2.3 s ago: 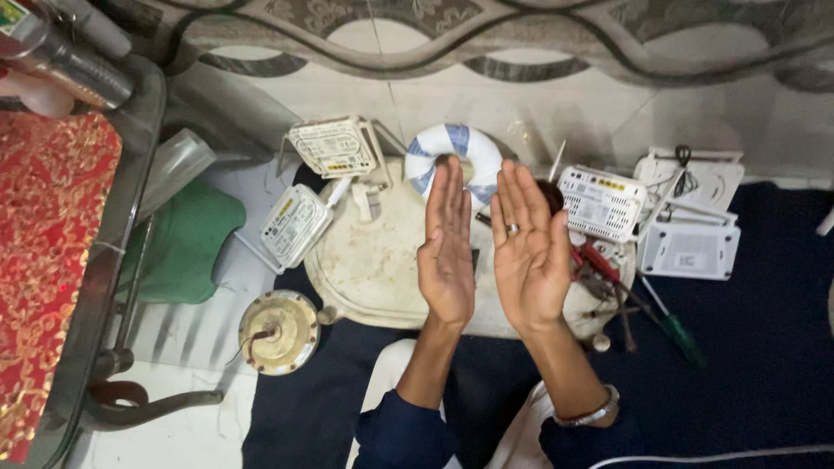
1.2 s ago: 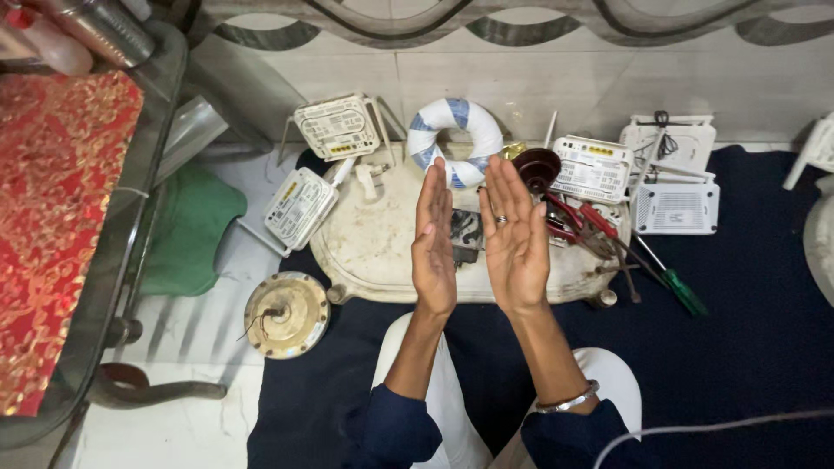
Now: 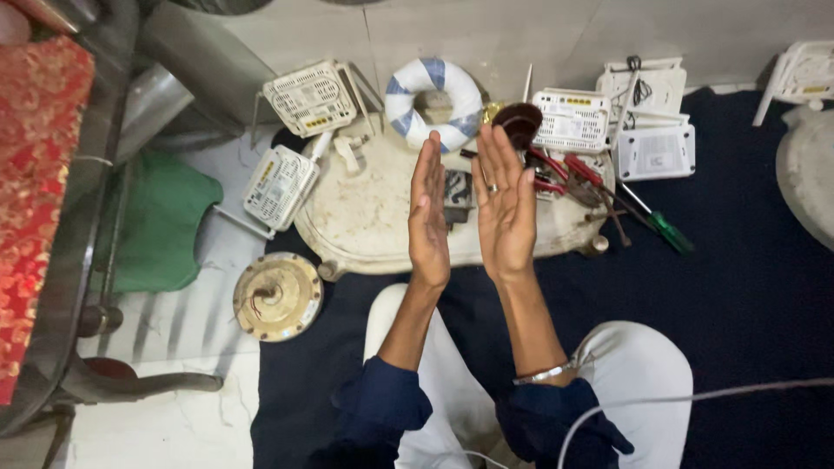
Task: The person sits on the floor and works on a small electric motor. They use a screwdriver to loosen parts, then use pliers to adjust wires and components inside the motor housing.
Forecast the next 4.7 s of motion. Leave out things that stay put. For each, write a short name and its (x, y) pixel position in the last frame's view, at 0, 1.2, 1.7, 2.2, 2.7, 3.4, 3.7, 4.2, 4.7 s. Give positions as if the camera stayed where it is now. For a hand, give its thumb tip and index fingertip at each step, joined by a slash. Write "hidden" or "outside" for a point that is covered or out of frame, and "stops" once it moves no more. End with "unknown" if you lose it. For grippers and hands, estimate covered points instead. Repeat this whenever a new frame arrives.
small grey electric motor: (457, 194) (457, 194) (457, 194) (457, 194) (457, 194) (457, 194) (463, 163) (469, 177) (469, 180)
left hand: (425, 197)/(429, 143) (444, 208)/(439, 173) (443, 215)/(441, 180) (448, 201)/(444, 171) (448, 195)/(444, 166) (461, 173)/(445, 152) (464, 182)/(446, 162) (473, 208)/(454, 201) (474, 214)/(433, 174)
right hand: (533, 171)/(496, 130) (515, 177)/(486, 157) (527, 177)/(498, 162) (524, 176)/(496, 160) (527, 168)/(501, 155) (522, 167)/(495, 158) (519, 173)/(493, 166) (516, 175)/(490, 169) (485, 192)/(488, 175)

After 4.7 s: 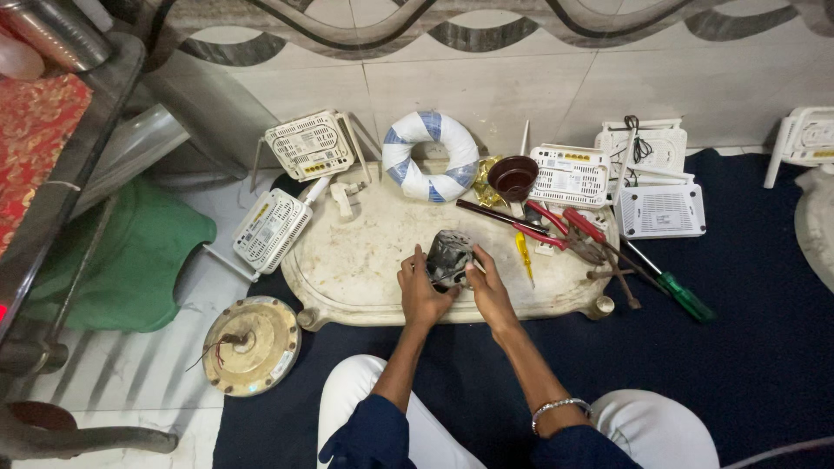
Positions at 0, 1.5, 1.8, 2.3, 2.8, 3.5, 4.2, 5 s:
small grey electric motor: (450, 258) (403, 261) (405, 257) (424, 231) (448, 215) (428, 230) (409, 236) (394, 234)
small yellow screwdriver: (524, 253) (524, 253) (524, 253) (524, 253) (524, 253) (514, 250) (480, 223) (473, 227)
left hand: (460, 289)/(418, 246) (459, 284)/(426, 249) (459, 286)/(427, 249) (460, 290)/(436, 249) (463, 280)/(435, 244) stops
right hand: (470, 267)/(475, 249) (446, 288)/(459, 247) (450, 291)/(465, 253) (455, 296)/(462, 245) (457, 293)/(458, 245) (514, 279)/(518, 257) (471, 238)/(485, 214) (462, 239)/(482, 215)

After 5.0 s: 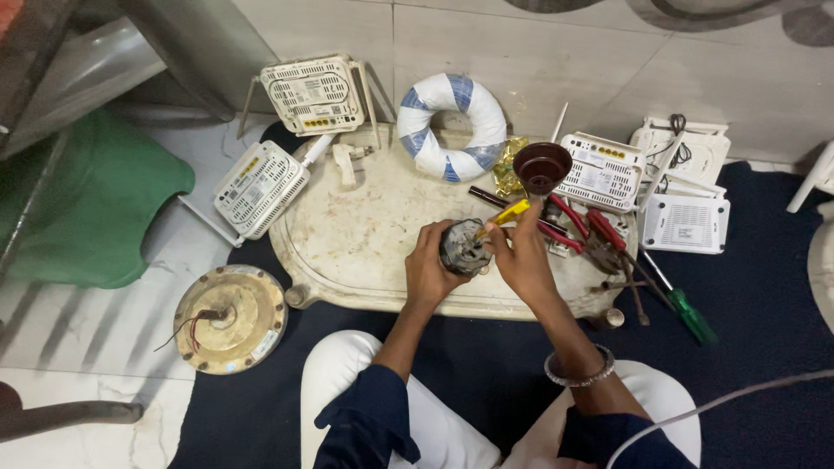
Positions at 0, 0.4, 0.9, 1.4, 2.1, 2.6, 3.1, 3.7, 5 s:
small yellow screwdriver: (507, 215) (511, 216) (507, 214) (492, 222) (497, 223) (504, 226) (524, 228) (530, 234) (498, 208)
right hand: (489, 225)/(516, 201) (492, 221)/(519, 207) (484, 222)/(518, 201) (476, 232)/(495, 201) (476, 224)/(499, 197) (483, 223)/(501, 201) (498, 224)/(521, 207) (504, 224)/(529, 206) (468, 220)/(490, 197)

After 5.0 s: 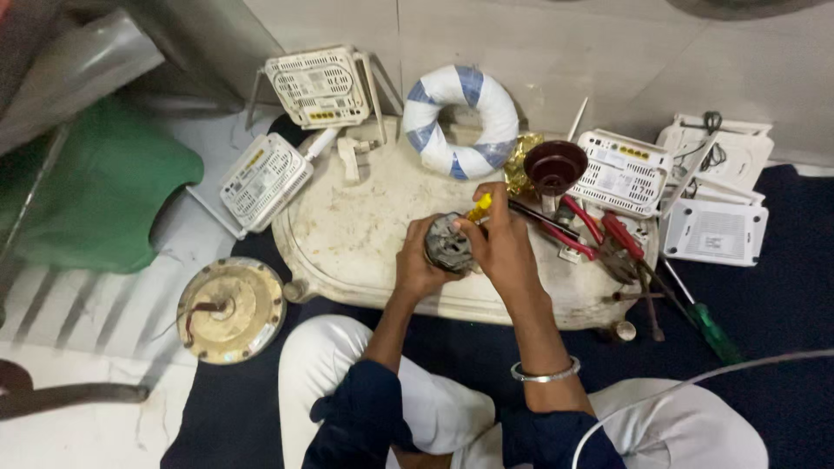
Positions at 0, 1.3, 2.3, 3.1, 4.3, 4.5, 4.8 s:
small grey electric motor: (450, 244) (469, 248) stops
small yellow screwdriver: (477, 210) (497, 224) (490, 223) hidden (488, 223) (483, 217) (481, 213)
left hand: (468, 274)/(443, 219) (479, 278)/(462, 221) (479, 278)/(462, 221) (492, 276)/(461, 218) (483, 277)/(464, 219) stops
right hand: (457, 221)/(481, 198) (483, 235)/(503, 199) (477, 234)/(492, 207) (508, 200)/(496, 219) (475, 221)/(485, 202) (469, 223)/(482, 200) (475, 224)/(483, 187)

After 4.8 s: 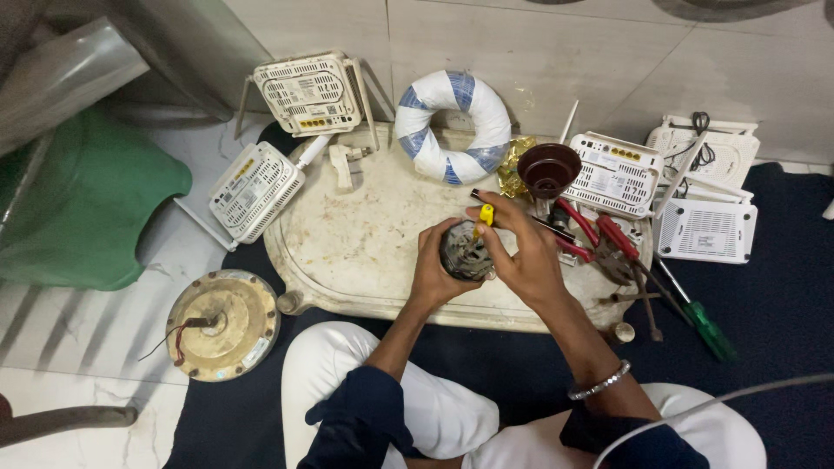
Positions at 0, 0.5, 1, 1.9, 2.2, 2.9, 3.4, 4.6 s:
right hand: (478, 230)/(485, 192) (488, 226)/(493, 201) (491, 228)/(497, 205) (484, 228)/(479, 205) (477, 230)/(479, 207) (485, 227)/(485, 210) (488, 223)/(498, 204) (483, 227)/(493, 208)

